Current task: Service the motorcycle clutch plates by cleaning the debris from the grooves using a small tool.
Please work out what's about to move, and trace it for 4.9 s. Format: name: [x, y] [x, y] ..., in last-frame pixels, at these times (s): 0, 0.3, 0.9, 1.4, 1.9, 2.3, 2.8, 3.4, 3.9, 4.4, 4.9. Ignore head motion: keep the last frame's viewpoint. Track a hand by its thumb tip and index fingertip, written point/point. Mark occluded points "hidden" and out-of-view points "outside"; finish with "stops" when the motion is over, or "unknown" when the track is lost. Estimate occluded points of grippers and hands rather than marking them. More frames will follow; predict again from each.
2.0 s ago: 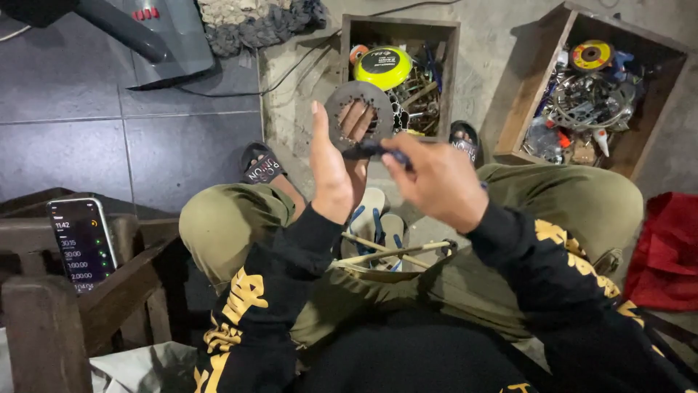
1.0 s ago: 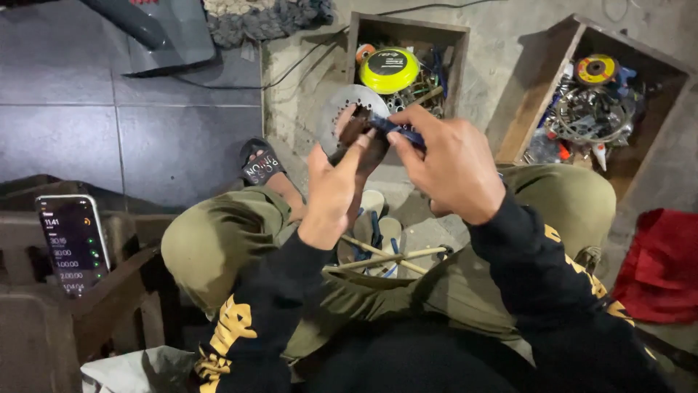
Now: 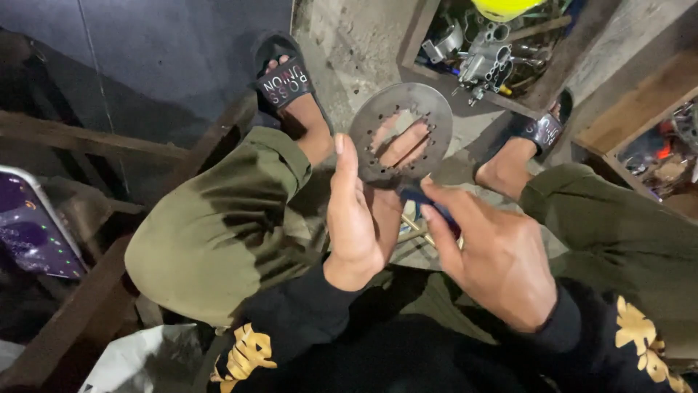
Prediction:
round metal clutch plate: [400, 135] [387, 140] [386, 151] [373, 149] [371, 160] [363, 160] [357, 157] [356, 156] [366, 157] [368, 158] [373, 155]
small blue-handled brush: [445, 216] [439, 212] [449, 199] [437, 200] [423, 195] [410, 198] [414, 193] [410, 200] [416, 200] [417, 199] [431, 200]
left hand: [343, 142]/[405, 112] [331, 155]/[386, 115] [330, 171]/[380, 136] [323, 172]/[365, 127] [324, 180]/[366, 147] [315, 186]/[358, 151] [311, 183]/[354, 147] [312, 180]/[352, 143] [319, 179]/[362, 145] [320, 181]/[360, 149] [324, 175]/[365, 144]
right hand: [429, 213]/[428, 189] [418, 208]/[423, 182] [429, 195]/[434, 174] [413, 191]/[418, 176] [409, 199]/[411, 171] [390, 199]/[398, 176] [395, 192]/[398, 170] [392, 203]/[394, 177] [399, 202]/[400, 178] [400, 200]/[403, 176] [416, 198]/[420, 174]

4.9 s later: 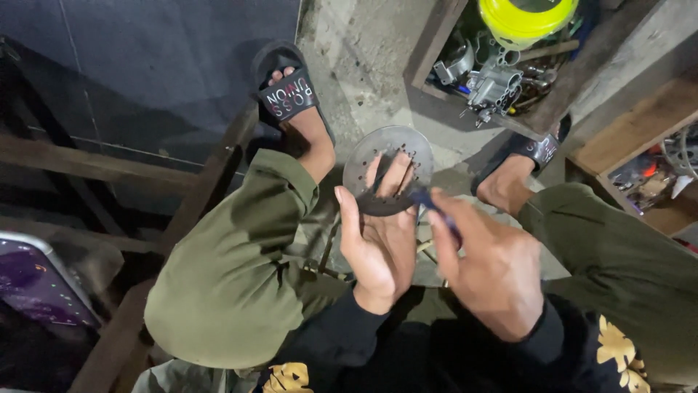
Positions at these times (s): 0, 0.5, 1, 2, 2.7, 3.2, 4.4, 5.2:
round metal clutch plate: [388, 170] [410, 175] [488, 213] outside [641, 268] [659, 301] [652, 295] [613, 271]
small blue-handled brush: [447, 223] [474, 231] [571, 294] outside [684, 333] outside [631, 310] [631, 306]
left hand: [339, 192]/[378, 154] [355, 195]/[400, 152] [414, 228]/[485, 172] outside [597, 286]/[654, 185] [608, 284]/[524, 289] [655, 268]/[583, 276] [663, 272]/[668, 151]
right hand: [432, 220]/[437, 195] [459, 227]/[466, 201] [552, 285]/[570, 263] outside [660, 319]/[684, 300] outside [607, 304]/[628, 278] [596, 284]/[613, 266]

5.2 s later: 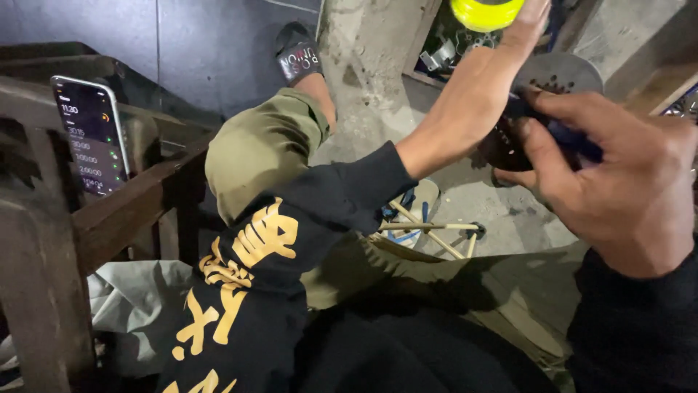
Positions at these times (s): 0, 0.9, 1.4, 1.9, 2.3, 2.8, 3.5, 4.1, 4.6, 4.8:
round metal clutch plate: [543, 107] [537, 105] [548, 107] [536, 109] [542, 101] [527, 32] [449, 30] [437, 31] [435, 32] [430, 35]
small blue-handled brush: [567, 136] [561, 128] [571, 135] [560, 143] [556, 147] [626, 63] [529, 77] [504, 113] [482, 122] [466, 134]
left hand: [534, 27]/[570, 2] [531, 18]/outside [551, 17]/[547, 83] [526, 27]/outside [543, 40]/[492, 105] outside outside [381, 2]/outside [386, 17]/outside [380, 22]/[402, 11]
right hand: [531, 123]/[539, 98] [529, 127]/[540, 96] [533, 130]/[540, 102] [522, 148]/[526, 114] [523, 150]/[526, 121] [594, 58]/[590, 31] [516, 86]/[559, 36] [480, 102]/[484, 79] [461, 112]/[458, 105] [442, 128]/[441, 117]

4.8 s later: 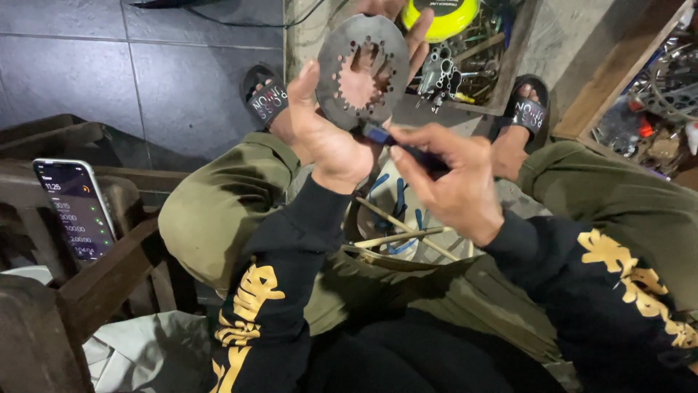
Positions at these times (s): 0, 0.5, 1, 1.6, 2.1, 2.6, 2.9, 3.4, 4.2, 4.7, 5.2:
round metal clutch plate: [363, 73] [361, 77] [361, 81] [364, 83] [372, 84] [365, 77] [368, 64] [373, 75] [381, 92] [395, 107] [400, 114]
small blue-handled brush: [419, 154] [415, 156] [415, 158] [422, 155] [421, 165] [432, 147] [433, 136] [451, 131] [453, 119] [459, 112] [458, 110]
left hand: [314, 70]/[334, 56] [309, 64]/[376, 15] [317, 66]/[376, 21] [318, 68]/[376, 22] [325, 70]/[388, 23] [306, 63]/[394, 0] [313, 38]/outside [323, 57]/[386, 16] [336, 68]/[410, 29] [357, 83]/[422, 50] [363, 100]/[414, 77]
right hand: [395, 151]/[393, 141] [394, 152]/[396, 142] [393, 157]/[394, 145] [402, 153]/[400, 138] [399, 160]/[399, 149] [409, 143]/[407, 130] [415, 135]/[416, 119] [430, 127]/[428, 116] [436, 114]/[441, 104] [442, 105]/[447, 98] [435, 102]/[436, 89]

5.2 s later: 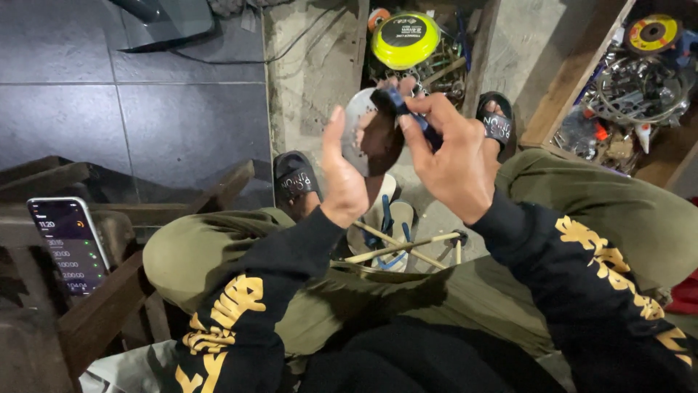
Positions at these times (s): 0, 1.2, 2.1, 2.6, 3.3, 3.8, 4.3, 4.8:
round metal clutch plate: [373, 131] [357, 125] [332, 114] [336, 119] [344, 125] [353, 125] [351, 128] [338, 130]
small blue-handled brush: [423, 124] [418, 143] [398, 164] [398, 163] [385, 179] [390, 176] [391, 172] [410, 144]
left hand: [339, 120]/[382, 98] [322, 108]/[377, 78] [294, 99]/[351, 60] [301, 108]/[350, 68] [311, 109]/[354, 83] [322, 119]/[368, 90] [314, 109]/[362, 87] [298, 109]/[353, 85]
right hand: [402, 118]/[402, 107] [400, 139]/[399, 128] [380, 164]/[377, 148] [383, 163]/[378, 151] [366, 182]/[363, 166] [373, 177]/[370, 169] [374, 174]/[370, 165] [390, 143]/[388, 132]

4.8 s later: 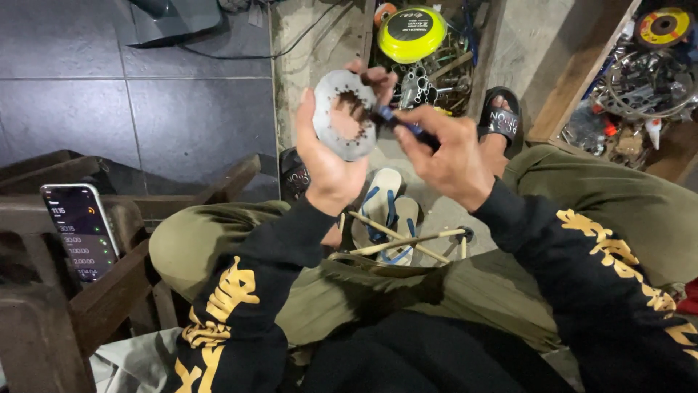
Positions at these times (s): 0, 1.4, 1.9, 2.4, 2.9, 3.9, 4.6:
round metal clutch plate: [346, 115] [361, 121] [361, 123] [358, 125] [355, 126] [390, 142] [391, 154]
small blue-handled brush: [418, 131] [401, 160] [425, 130] [432, 118] [427, 122] [444, 106] [450, 119]
left hand: [307, 93]/[362, 68] [335, 92]/[383, 83] [335, 94]/[386, 83] [327, 94]/[377, 87] [323, 96]/[377, 85] [338, 113]/[344, 100] [389, 120]/[413, 120]
right hand: [398, 130]/[395, 120] [376, 165]/[371, 151] [403, 143]/[398, 137] [410, 130]/[406, 127] [409, 141]/[398, 136] [419, 114]/[410, 103] [426, 125]/[391, 135]

